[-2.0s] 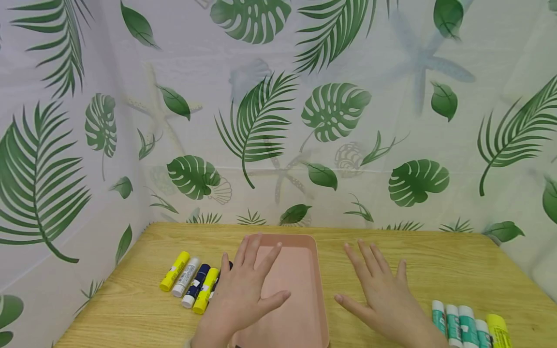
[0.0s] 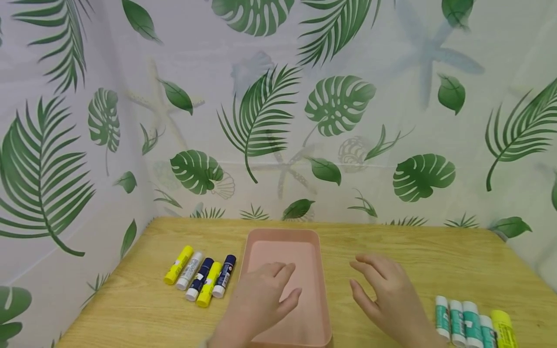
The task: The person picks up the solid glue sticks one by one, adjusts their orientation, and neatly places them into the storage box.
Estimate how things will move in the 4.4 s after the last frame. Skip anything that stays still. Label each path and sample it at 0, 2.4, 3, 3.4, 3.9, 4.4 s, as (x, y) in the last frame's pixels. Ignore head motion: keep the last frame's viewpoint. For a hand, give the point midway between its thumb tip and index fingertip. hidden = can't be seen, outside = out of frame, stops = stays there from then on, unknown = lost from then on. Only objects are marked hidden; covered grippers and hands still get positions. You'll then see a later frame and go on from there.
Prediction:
pink plastic tray: (284, 285) hidden (304, 287) (304, 288) (305, 288) (309, 289)
right hand: (353, 264) (349, 276) (357, 276) (360, 277) stops

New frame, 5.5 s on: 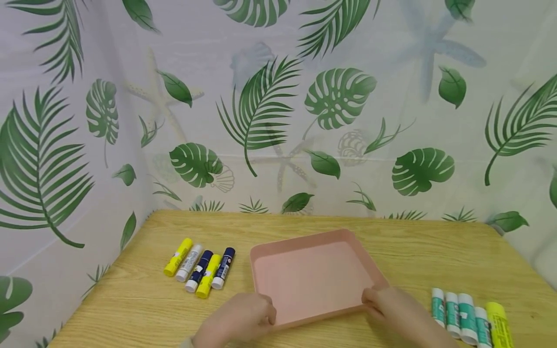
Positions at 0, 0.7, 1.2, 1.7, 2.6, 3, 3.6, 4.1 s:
pink plastic tray: (317, 276) (323, 280) (324, 283) (326, 287) (332, 295) (334, 298) stops
left hand: (283, 315) (284, 312) (285, 313) (286, 317) (287, 326) (287, 329) unknown
right hand: (366, 297) (373, 310) (374, 314) (377, 320) (385, 332) (388, 338) (381, 308) (402, 287)

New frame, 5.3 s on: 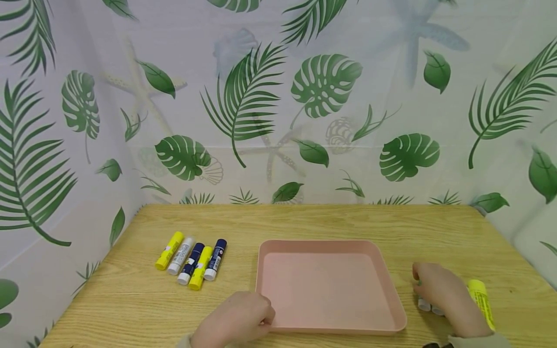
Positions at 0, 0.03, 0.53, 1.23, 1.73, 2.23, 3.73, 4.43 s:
teal and white glue stick: (423, 293) (423, 293) (418, 289) (414, 291) (411, 284) (402, 276) (373, 284) (372, 288)
left hand: (279, 316) (279, 316) (279, 316) (279, 315) (279, 316) (280, 315) (284, 289) unknown
right hand: (413, 275) (414, 275) (409, 276) (401, 279) (399, 271) (389, 267) (364, 276) (363, 282)

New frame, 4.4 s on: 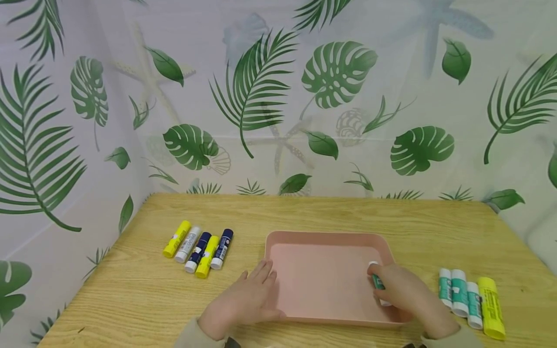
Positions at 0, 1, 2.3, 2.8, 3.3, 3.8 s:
teal and white glue stick: (379, 283) (383, 283) hidden (391, 285) stops
right hand: (370, 277) (377, 279) (378, 275) (376, 267) (388, 263) (401, 261)

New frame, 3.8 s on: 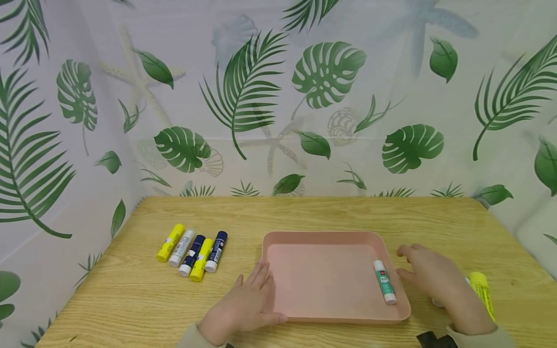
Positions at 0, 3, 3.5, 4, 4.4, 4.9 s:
teal and white glue stick: hidden hidden hidden (415, 274) (415, 259) (401, 240)

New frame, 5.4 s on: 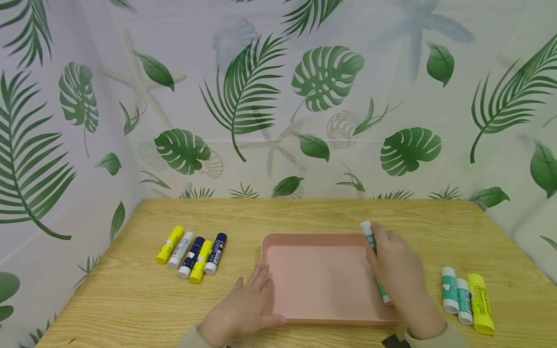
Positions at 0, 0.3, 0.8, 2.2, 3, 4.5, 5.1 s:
teal and white glue stick: (373, 244) (368, 253) (362, 268) (366, 282) (371, 282) stops
right hand: (372, 233) (365, 239) (361, 256) (364, 268) (369, 262) (360, 251) (367, 251)

